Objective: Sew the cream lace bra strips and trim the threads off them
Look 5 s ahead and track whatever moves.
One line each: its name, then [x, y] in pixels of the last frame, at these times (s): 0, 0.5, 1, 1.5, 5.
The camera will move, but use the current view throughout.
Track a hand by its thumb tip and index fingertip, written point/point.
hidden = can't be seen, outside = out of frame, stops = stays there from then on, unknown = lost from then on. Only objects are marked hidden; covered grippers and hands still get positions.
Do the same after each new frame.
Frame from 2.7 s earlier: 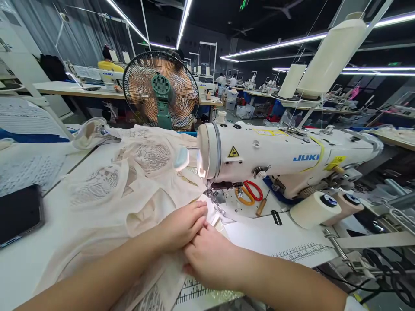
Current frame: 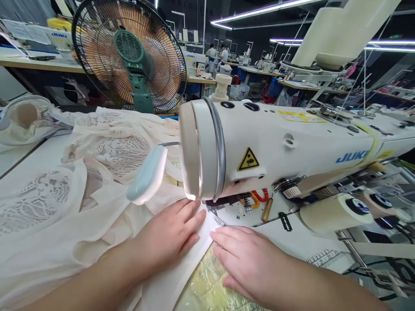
cream lace bra piece: [113, 246] [115, 244] [77, 281] [81, 266] [93, 235]
left hand: [197, 230]/[203, 215] [199, 221]/[203, 209] [192, 252]/[211, 235] [191, 237]/[209, 228] [179, 191]/[188, 186]

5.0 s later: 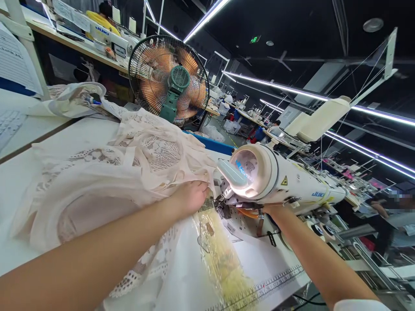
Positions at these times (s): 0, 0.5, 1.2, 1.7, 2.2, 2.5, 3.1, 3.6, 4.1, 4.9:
cream lace bra piece: [120, 216] [122, 214] outside outside [183, 308] [178, 305] [192, 299] [181, 298] [196, 290] [172, 303]
orange and red handled scissors: hidden [260, 227] outside [281, 270] [279, 262] [278, 261] [285, 260] [289, 262] [292, 260] [287, 261]
left hand: [204, 194]/[207, 193] [202, 197]/[207, 197] [242, 287]/[222, 276] [259, 263]/[235, 241] [241, 234]/[231, 241] [239, 233]/[227, 239] [243, 234]/[230, 238] [234, 232]/[224, 237] [236, 233]/[225, 238] [235, 235]/[225, 241]

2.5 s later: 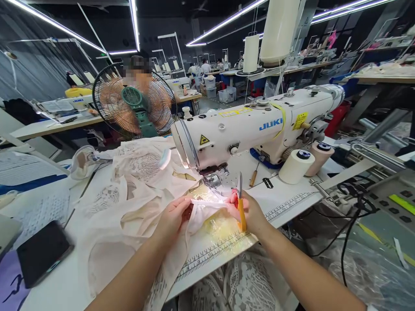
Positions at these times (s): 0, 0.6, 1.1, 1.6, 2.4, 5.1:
cream lace bra piece: [149, 255] [152, 250] [147, 251] [152, 245] [142, 255] hidden

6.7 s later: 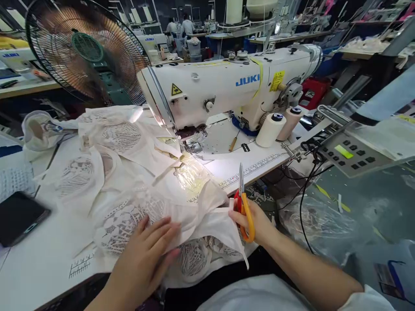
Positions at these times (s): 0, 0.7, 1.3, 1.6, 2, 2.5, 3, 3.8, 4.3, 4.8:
cream lace bra piece: [156, 220] [172, 217] [178, 234] outside [208, 275] [211, 260] [213, 259] [208, 271] [204, 278] [181, 289]
orange and red handled scissors: [243, 207] [251, 204] [264, 204] [246, 233] [238, 244] [236, 238] [234, 242] [255, 232] [259, 231] [241, 245]
left hand: [172, 244]/[181, 227] [231, 237]/[236, 231] [199, 215]/[196, 222] unknown
right hand: [224, 213]/[232, 210] [236, 205]/[239, 208] [244, 212]/[246, 205] [227, 246]/[225, 241] [223, 254]/[225, 245] [218, 244]/[230, 241] [217, 247]/[232, 245] [236, 238]/[238, 237] [242, 240]/[246, 235] [225, 250]/[232, 245]

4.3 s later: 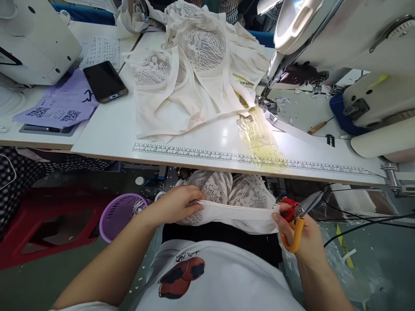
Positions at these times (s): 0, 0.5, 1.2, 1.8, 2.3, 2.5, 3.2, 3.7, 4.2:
cream lace bra piece: [220, 216] [205, 210] [241, 210] [244, 211] [241, 214] [242, 216] [241, 212] [240, 218] [238, 213]
orange and red handled scissors: [297, 219] [273, 217] [270, 208] [272, 216] [277, 222] [276, 224] [271, 220] [277, 222] [279, 219]
right hand: [272, 214]/[275, 212] [256, 211]/[261, 212] [256, 200]/[261, 205] [260, 209]/[271, 216] [265, 216]/[274, 222] [264, 220]/[275, 225] [257, 218]/[272, 220] [259, 217]/[263, 219] [256, 216]/[259, 217]

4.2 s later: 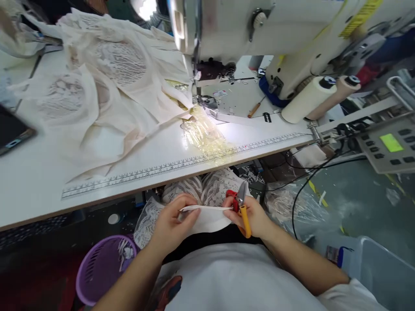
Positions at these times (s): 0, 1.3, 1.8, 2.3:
cream lace bra piece: [204, 220] [193, 219] [214, 217] [220, 220]
orange and red handled scissors: [242, 208] [238, 208] [251, 216] [263, 222]
left hand: [198, 208]/[198, 212] [207, 198]/[199, 203] [226, 207]/[219, 214] [227, 208]/[220, 212]
right hand: [221, 215]/[228, 213] [211, 214]/[219, 208] unknown

